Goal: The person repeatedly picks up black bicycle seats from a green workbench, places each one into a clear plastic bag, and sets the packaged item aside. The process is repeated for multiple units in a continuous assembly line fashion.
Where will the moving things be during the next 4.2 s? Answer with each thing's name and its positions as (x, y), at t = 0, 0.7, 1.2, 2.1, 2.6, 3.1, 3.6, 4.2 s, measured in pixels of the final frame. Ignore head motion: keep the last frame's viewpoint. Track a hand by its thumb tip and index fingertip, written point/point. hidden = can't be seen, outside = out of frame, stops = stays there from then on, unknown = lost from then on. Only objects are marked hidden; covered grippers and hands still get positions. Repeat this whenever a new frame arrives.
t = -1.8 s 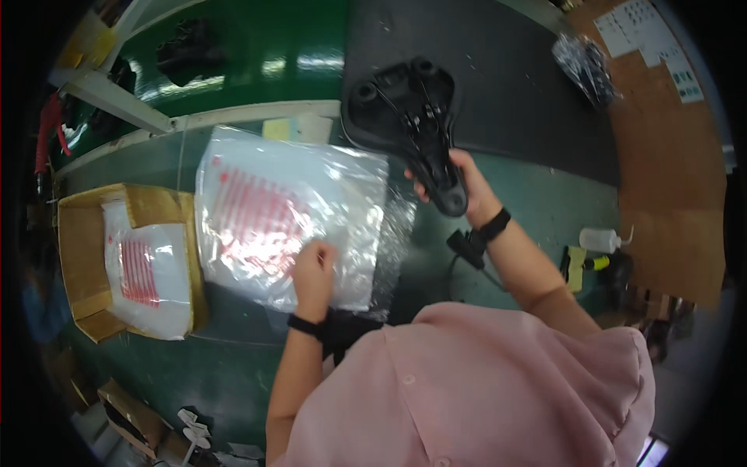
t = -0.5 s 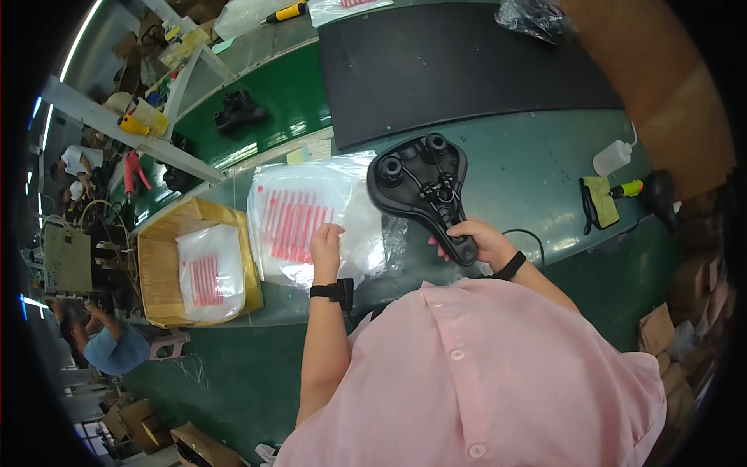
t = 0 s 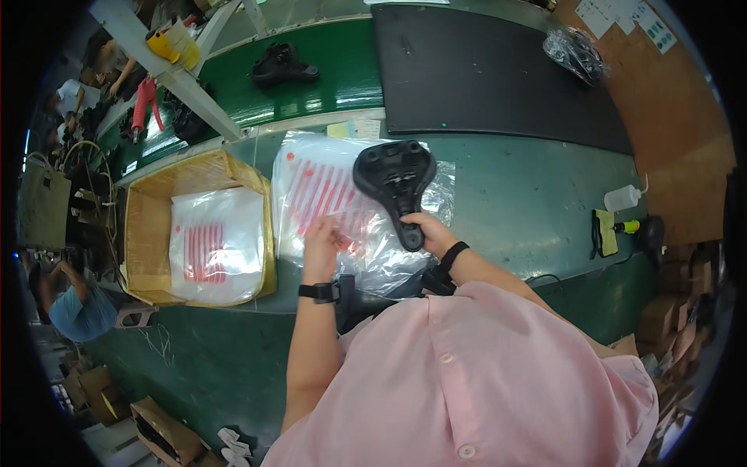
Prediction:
black bicycle seat: (396, 183) (361, 228) (378, 204) (539, 86) (547, 56) stops
black bicycle seat: (281, 67) (281, 67) (281, 67) (281, 67) (332, 40) (370, 47) (507, 203) (521, 208)
clear plastic bag with red print: (356, 228) (359, 233) (371, 199) (536, 85) (545, 56) stops
left hand: (333, 219)/(336, 220) (310, 219)/(316, 215) (377, 262)/(385, 251) (434, 252)/(435, 237) (353, 254)/(339, 228) (374, 233)/(338, 199) (441, 191)/(433, 150) (375, 224)/(373, 215)
right hand: (403, 218)/(400, 210) (399, 250)/(389, 222) (413, 243)/(405, 235) (556, 96)/(551, 95) (361, 84)/(366, 58) (402, 104)/(389, 119) (518, 254)/(501, 267) (504, 251)/(516, 225)

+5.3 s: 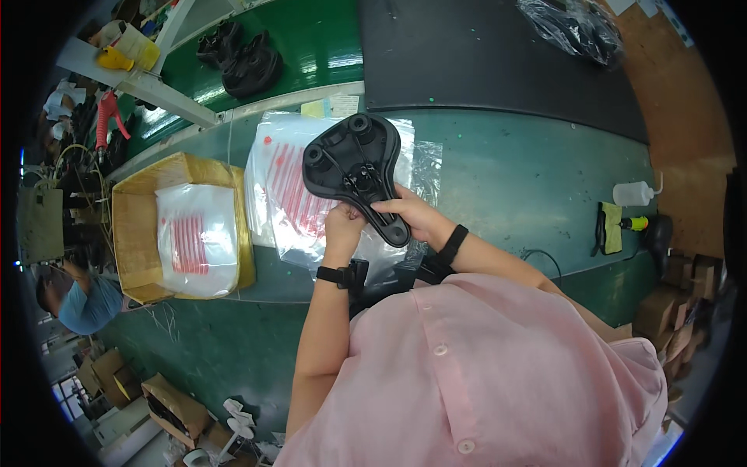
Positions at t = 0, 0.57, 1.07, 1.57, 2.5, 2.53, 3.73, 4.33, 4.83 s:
black bicycle seat: (355, 169) (391, 146) (365, 218) (372, 172) (543, 34) stops
black bicycle seat: (252, 68) (252, 68) (252, 68) (252, 68) (319, 47) (315, 52) (504, 160) (506, 200) (501, 172)
clear plastic bag with red print: (333, 198) (362, 220) (369, 222) (387, 175) (544, 34) stops
left hand: (365, 213)/(365, 209) (286, 221)/(294, 217) (334, 214)/(338, 208) (495, 257)/(504, 248) (358, 231)/(362, 224) (356, 228)/(360, 220) (383, 181)/(366, 158) (420, 213)/(415, 197) (372, 194)/(374, 200)
right hand: (376, 205)/(371, 190) (411, 194)/(415, 162) (412, 235)/(398, 208) (400, 206)/(396, 205) (336, 41)/(343, 45) (335, 43)/(343, 46) (556, 205)/(539, 201) (511, 235)/(500, 237) (513, 228)/(504, 220)

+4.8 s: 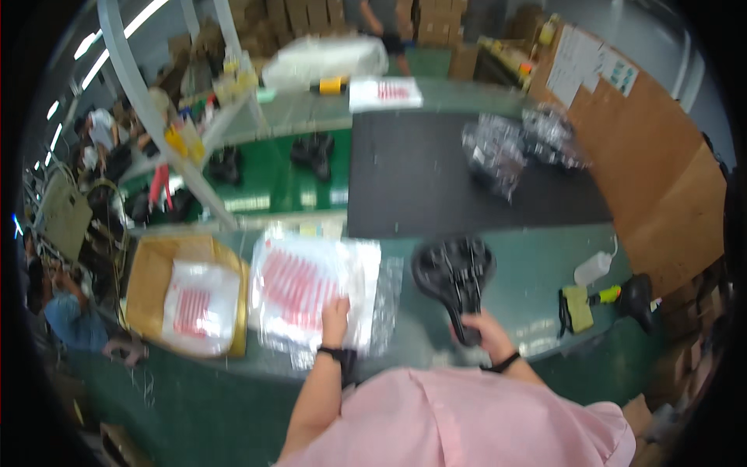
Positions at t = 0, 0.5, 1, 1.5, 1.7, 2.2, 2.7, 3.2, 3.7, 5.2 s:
black bicycle seat: (454, 278) (363, 274) (364, 299) (360, 285) (394, 267) (544, 144) stops
black bicycle seat: (313, 154) (313, 154) (313, 154) (313, 154) (313, 154) (313, 154) (345, 185) (387, 226) (408, 258) (367, 276)
clear plastic bag with red print: (313, 298) (336, 320) (345, 333) (357, 282) (394, 261) (545, 144) stops
left hand: (344, 299)/(346, 305) (333, 313)/(325, 320) (305, 311)/(311, 319) (375, 343)/(384, 334) (452, 346)/(462, 330) (332, 322)/(320, 299) (305, 310)/(294, 290) (358, 317)/(349, 300) (329, 307)/(328, 306) (327, 311)/(320, 320)
right hand: (460, 318)/(453, 313) (369, 303)/(369, 293) (396, 323)/(388, 293) (383, 315)/(380, 307) (407, 302)/(408, 291) (422, 157)/(423, 154) (340, 163)/(349, 155) (419, 275)/(438, 254) (416, 278)/(405, 284) (391, 314)/(376, 299)

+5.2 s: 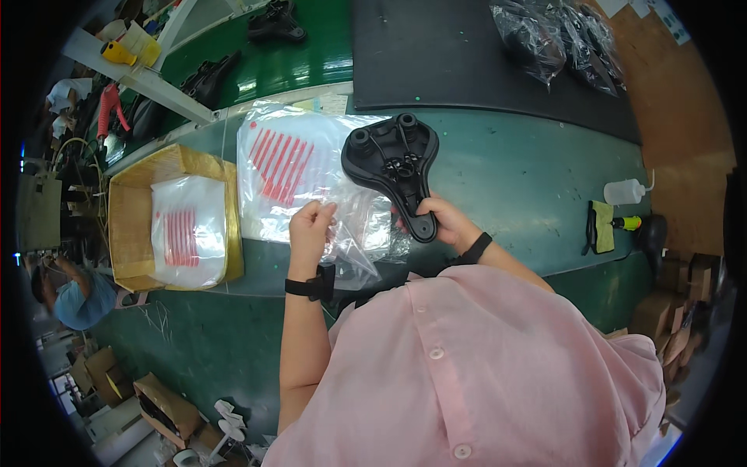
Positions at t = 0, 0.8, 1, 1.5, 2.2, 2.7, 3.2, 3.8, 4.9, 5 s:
black bicycle seat: (393, 166) (422, 161) (428, 149) (362, 224) (418, 108) (531, 10) hidden hidden hidden hidden
black bicycle seat: (274, 23) (274, 23) (274, 23) (274, 23) (274, 23) (274, 23) (301, 18) (442, 140) (405, 122) (402, 123)
clear plastic bag with red print: (327, 204) (345, 218) (349, 229) (347, 231) (424, 121) (532, 9) hidden hidden hidden hidden
clear plastic bag with red print: hidden hidden hidden hidden (318, 179) (318, 179) (318, 179) (326, 182) (340, 196) (340, 196)
left hand: (341, 209)/(332, 221) (295, 237)/(294, 227) (326, 233)/(322, 230) (321, 215)/(323, 213) (478, 222)/(481, 195) (328, 213)/(318, 186) (323, 198)/(310, 174) (368, 195)/(361, 196) (287, 205)/(292, 202) (292, 200)/(299, 199)
right hand: (420, 211)/(399, 190) (440, 213)/(431, 176) (455, 214)/(446, 167) (412, 239)/(390, 214) (456, 157)/(454, 145) (363, 26)/(375, 19) (381, 40)/(387, 34) (459, 188)/(454, 188) (427, 186)/(434, 157) (426, 193)/(431, 162)

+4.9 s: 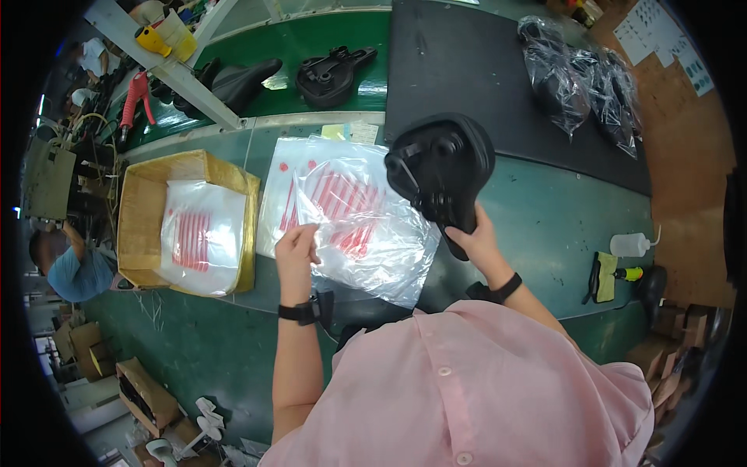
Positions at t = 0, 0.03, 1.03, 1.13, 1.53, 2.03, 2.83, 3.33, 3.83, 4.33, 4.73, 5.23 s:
black bicycle seat: (441, 173) (439, 173) (431, 158) (481, 134) (527, 53) hidden hidden hidden hidden hidden hidden hidden
black bicycle seat: (331, 76) (331, 76) (331, 76) (331, 76) (331, 76) (352, 74) (478, 188) (459, 184) (416, 182) (483, 188) (583, 240) (583, 240)
black bicycle seat: (242, 85) (242, 85) (242, 85) (242, 85) (242, 85) (242, 85) (242, 85) (242, 85) (242, 85) (242, 85) (242, 85) (379, 38)
clear plastic bag with red print: (362, 228) (362, 228) (443, 178) (481, 146) (527, 55) hidden hidden hidden hidden hidden hidden hidden
left hand: (308, 230)/(314, 228) (314, 226)/(320, 226) (482, 298)/(497, 276) (444, 285)/(454, 261) (371, 270)/(366, 239) (353, 259)/(347, 231) (373, 220)/(360, 227) (374, 230)/(370, 230) (380, 226)/(370, 232) (335, 199)/(330, 196) (306, 103)/(302, 118) (344, 87)/(332, 86)
right hand: (447, 229)/(457, 201) (445, 236)/(454, 206) (460, 197)/(464, 190) (510, 157)/(504, 159) (415, 56)/(400, 36) (411, 92)/(401, 72) (471, 213)/(465, 219) (457, 207)/(446, 213) (424, 207)/(408, 217) (491, 216)/(479, 217) (498, 235)/(494, 233) (490, 274)/(448, 253)

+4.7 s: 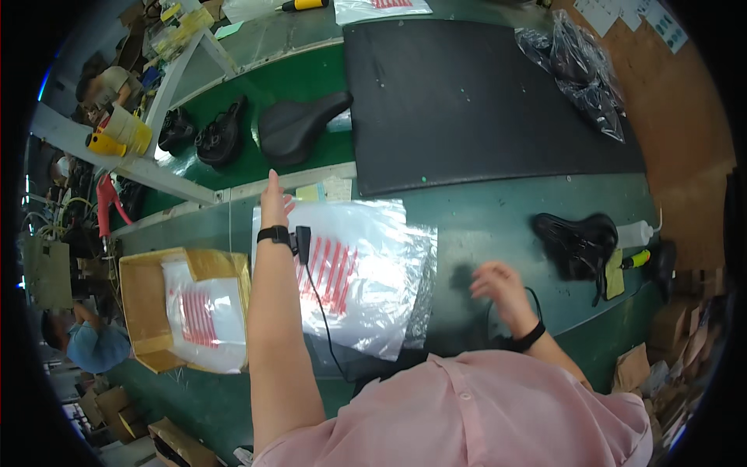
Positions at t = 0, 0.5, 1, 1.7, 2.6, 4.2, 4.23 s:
black bicycle seat: (298, 126) (316, 129) (369, 303) (477, 269) (446, 261) (391, 258) (400, 250)
clear plastic bag with red print: (344, 278) (344, 278) (344, 278) (344, 278) (342, 293) (406, 274) (412, 263)
left hand: (271, 172)/(273, 184) (305, 147)/(294, 146) (288, 288)/(279, 264) (406, 315)/(396, 292) (375, 309)/(371, 311) (480, 364)/(483, 350) (480, 357)/(482, 339)
right hand: (490, 273)/(486, 272) (441, 428)/(400, 415) (509, 207)/(472, 214) (491, 300)/(479, 286) (450, 296)/(440, 285) (418, 286)/(417, 268) (426, 277)/(424, 263)

